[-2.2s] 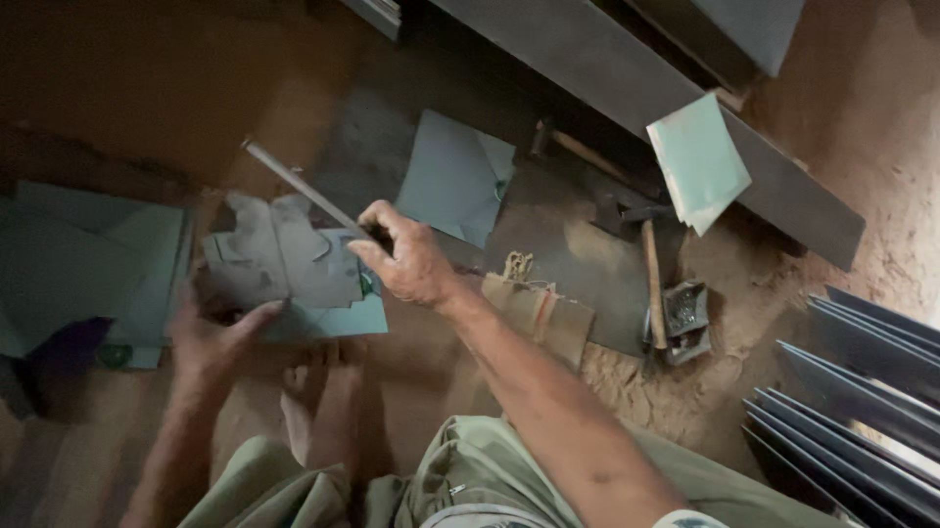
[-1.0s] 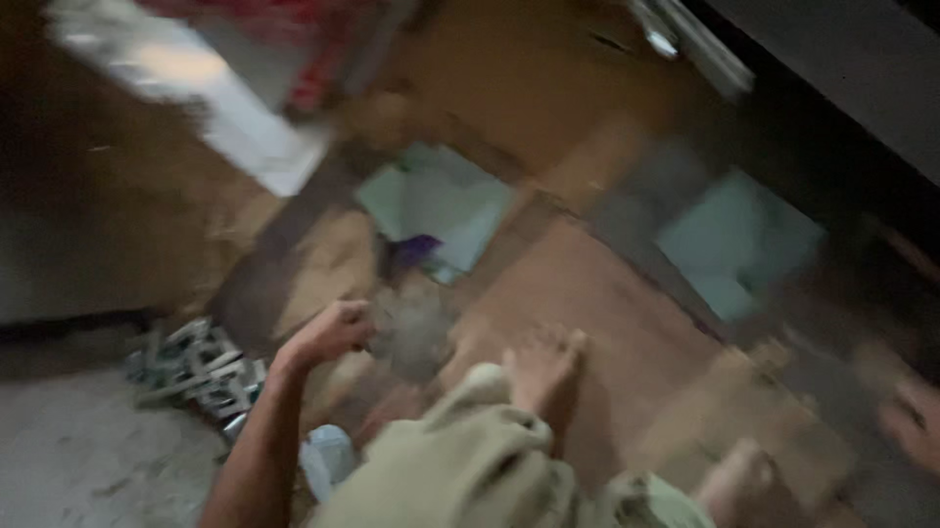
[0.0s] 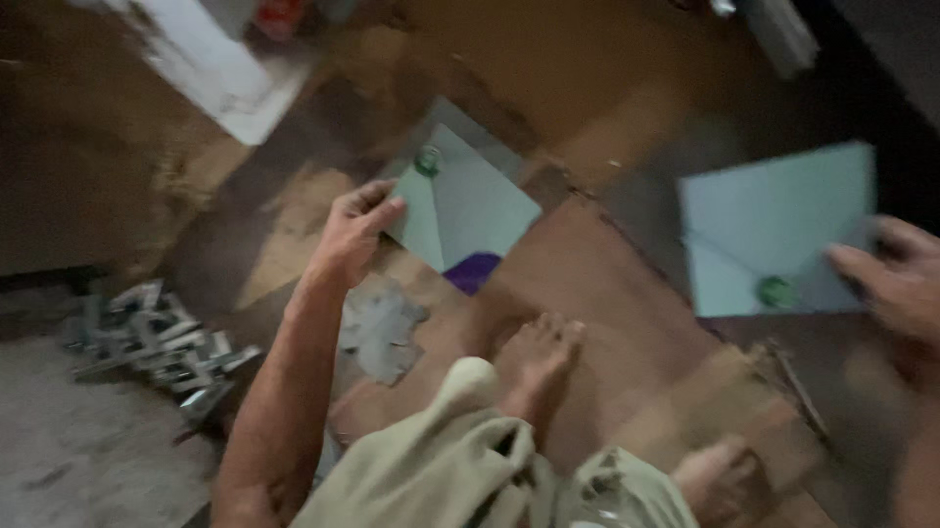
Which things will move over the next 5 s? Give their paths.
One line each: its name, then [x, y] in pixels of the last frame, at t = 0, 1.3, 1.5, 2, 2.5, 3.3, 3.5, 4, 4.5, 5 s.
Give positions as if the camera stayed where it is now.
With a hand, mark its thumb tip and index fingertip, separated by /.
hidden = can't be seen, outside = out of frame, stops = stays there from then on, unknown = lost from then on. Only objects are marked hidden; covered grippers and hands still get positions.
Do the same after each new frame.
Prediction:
stack of teal envelope-print sheets: [778, 230] [605, 282] [616, 269] [606, 275] [671, 256] [647, 230] [623, 253] [761, 262] outside outside
left hand: [400, 199]/[409, 186] [537, 254]/[545, 235] [546, 288]/[551, 262] [556, 310]/[570, 305] [432, 191]/[419, 115] [510, 230]/[512, 232] [504, 196]/[467, 147] [499, 155]/[490, 155] [900, 351]/outside outside
right hand: [827, 257]/[854, 239] [655, 284]/[648, 268] [665, 273]/[664, 254] [663, 281]/[660, 259] [713, 276]/[721, 253] [683, 259]/[698, 233] [668, 267]/[674, 243] [807, 282]/[820, 246] outside outside

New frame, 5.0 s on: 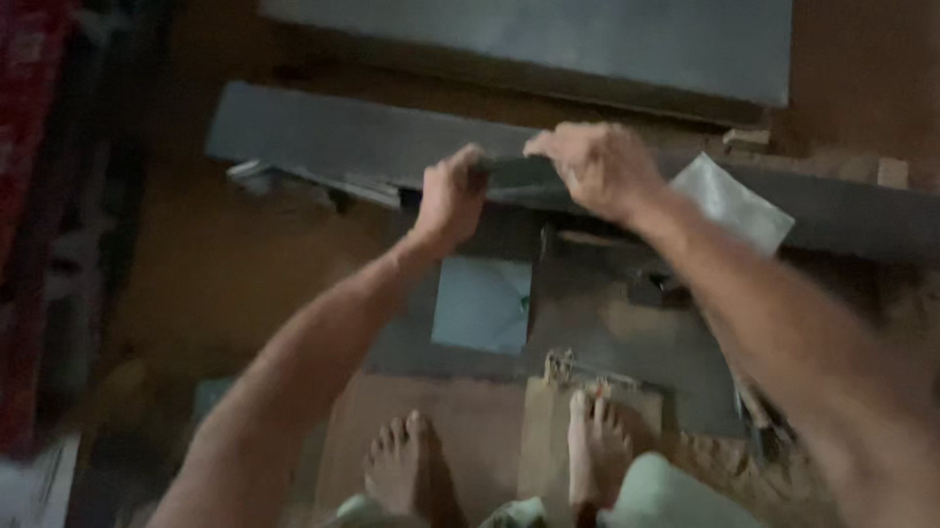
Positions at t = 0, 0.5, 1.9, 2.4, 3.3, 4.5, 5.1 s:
stack of teal envelope-print sheets: [521, 176] [498, 145] hidden [316, 193] stops
stack of blue envelope-print sheets: [482, 304] [482, 304] [520, 273] [366, 299] [405, 263] [373, 310] [400, 259]
left hand: [488, 171]/[492, 155] [467, 176]/[460, 146] [253, 461]/[185, 423] [244, 398]/[258, 383] [281, 392]/[277, 368] [295, 376]/[308, 355] [223, 441]/[174, 424]
right hand: [557, 148]/[534, 143] [568, 176]/[566, 154] [541, 301]/[537, 281] [407, 308]/[404, 291] [438, 271]/[434, 259] [398, 330]/[400, 313] [424, 284]/[426, 264]

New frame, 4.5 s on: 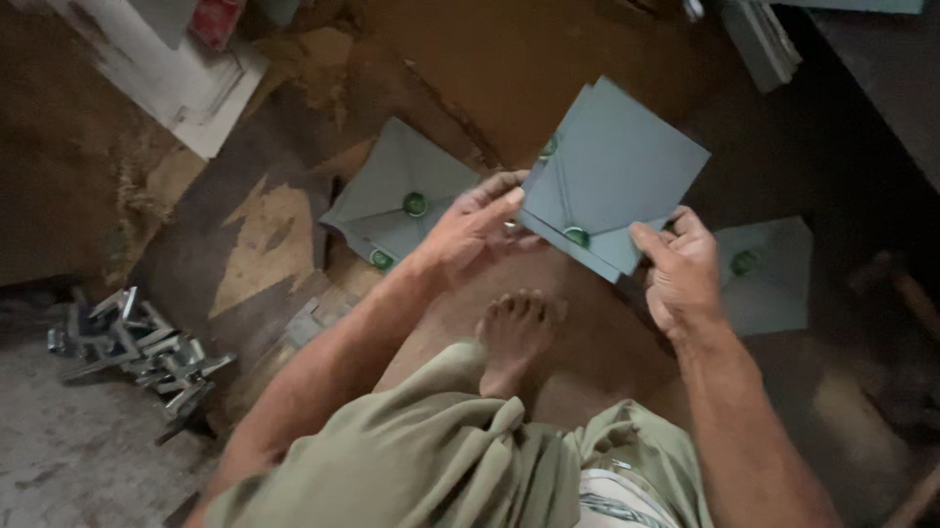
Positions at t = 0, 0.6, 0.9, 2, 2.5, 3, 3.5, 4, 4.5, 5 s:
stack of blue envelope-print sheets: [614, 176] [694, 144] [589, 179] [684, 169] [586, 194] [599, 177] outside outside stops
stack of blue sheets with central green seal: [761, 274] [761, 274] [761, 274] [761, 274] [761, 274] [761, 274] [761, 274] [761, 274] [720, 227] [635, 203]
left hand: [519, 194]/[534, 177] [393, 186]/[363, 135] [449, 163]/[462, 162] [380, 164]/[369, 153] [526, 195]/[543, 176] [550, 179]/[554, 140] [453, 189]/[413, 115] [415, 233]/[365, 155] [397, 154]/[398, 140] [457, 228]/[411, 141]
right hand: [634, 224]/[647, 206] [721, 206]/[747, 186] [631, 224]/[651, 193] [705, 219]/[718, 207] [629, 238]/[638, 218] [630, 224]/[637, 233] outside [729, 296]/[811, 249] [769, 225]/[763, 209] [670, 221]/[677, 207]

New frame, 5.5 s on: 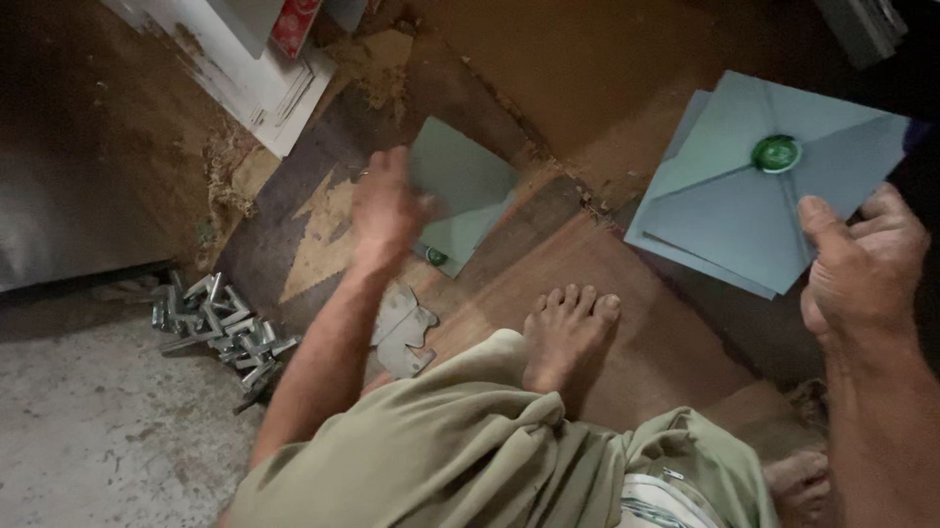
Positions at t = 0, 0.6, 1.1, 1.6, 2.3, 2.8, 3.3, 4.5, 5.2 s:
stack of blue sheets with central green seal: [767, 179] [645, 211] [767, 179] [671, 228] outside outside outside outside outside
left hand: [430, 205]/[401, 154] [537, 176]/[556, 174] [433, 170]/[430, 166] [610, 196]/[621, 183] outside outside outside outside outside
right hand: [803, 209]/[816, 195] [707, 217]/[707, 191] [818, 210]/[828, 179] [720, 221]/[712, 188] outside outside outside outside outside

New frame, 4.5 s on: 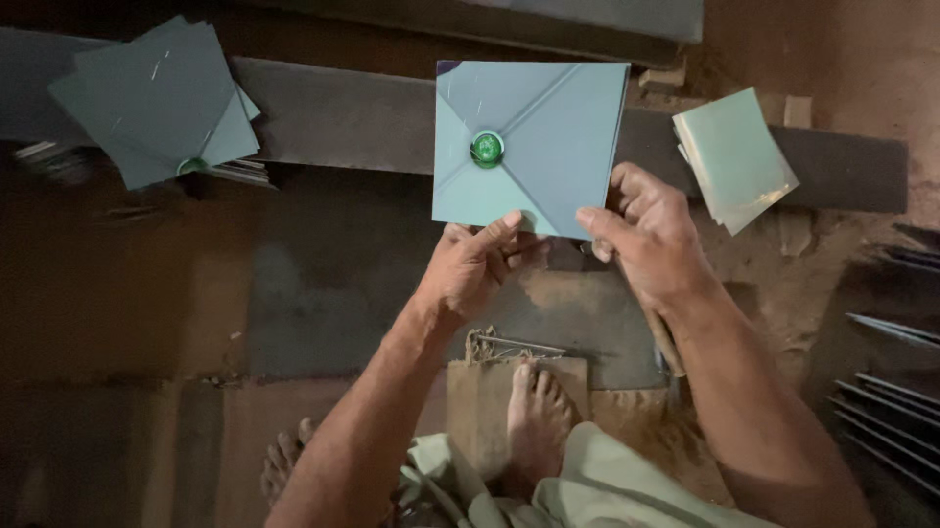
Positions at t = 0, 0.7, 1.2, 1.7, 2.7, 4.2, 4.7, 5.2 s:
stack of blue sheets with central green seal: [529, 147] [541, 148] [389, 161] [361, 166] [376, 157] [377, 146] stops
wooden-handled hammer: [661, 337] [661, 337] [661, 337] [661, 337] [661, 337] [661, 337] [648, 282] [557, 213]
left hand: [510, 213]/[518, 234] [552, 224]/[564, 215] [425, 210]/[427, 209] [389, 212]/[393, 215] [410, 195]/[421, 195] [413, 181]/[417, 181] stops
right hand: [581, 210]/[582, 193] [611, 240]/[635, 201] [683, 307]/[683, 300] [699, 337]/[705, 328] [693, 334]/[709, 325] [581, 219]/[590, 218] [652, 313]/[674, 309] [588, 255]/[599, 268]

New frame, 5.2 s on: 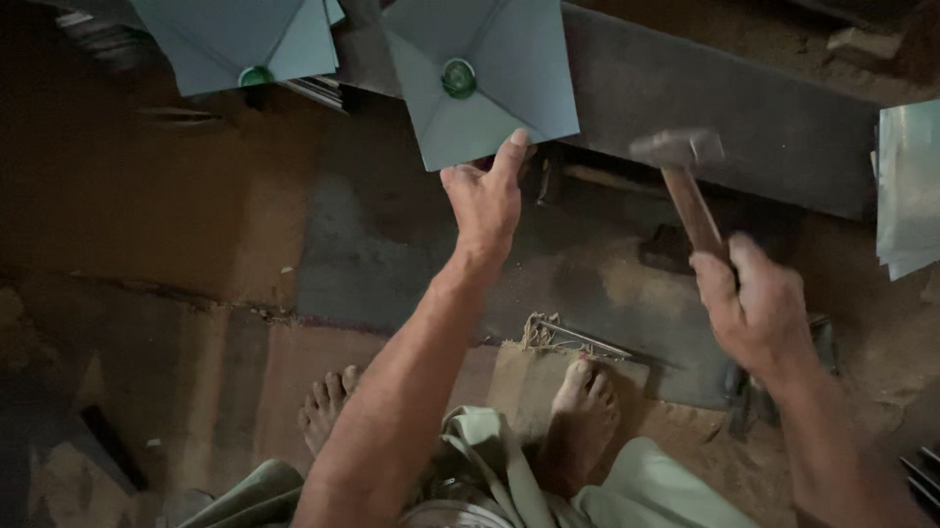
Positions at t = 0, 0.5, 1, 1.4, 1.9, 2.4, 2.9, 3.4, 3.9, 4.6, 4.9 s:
stack of blue sheets with central green seal: [482, 76] [491, 73] [491, 69] [491, 72] [493, 75] [492, 67] [492, 61] [495, 61] [490, 66] [491, 62] [493, 59]
wooden-handled hammer: [695, 217] [671, 173] [602, 291] [602, 291] [602, 291] [602, 291] [678, 213] [650, 138] [568, 6] [689, 184] [901, 291]
small metal nut: hidden hidden hidden [610, 162] [581, 130] [577, 127] [577, 127] [577, 127] hidden hidden hidden
left hand: [516, 132]/[517, 134] [522, 136]/[521, 151] [523, 132]/[522, 147] [525, 134]/[523, 146] [525, 134]/[519, 143] [525, 133]/[523, 145] [524, 131]/[520, 156] [520, 130]/[512, 151] [523, 131]/[516, 149] [525, 125]/[527, 149] [524, 123]/[514, 166]
right hand: [704, 266]/[709, 282] [664, 217]/[680, 226] [658, 274]/[646, 257] [627, 155]/[625, 147] [587, 127]/[587, 128] [597, 269]/[642, 255] [688, 243]/[705, 258] [644, 170]/[666, 197] [534, 81]/[576, 71] [640, 212]/[668, 203] [853, 199]/[867, 199]

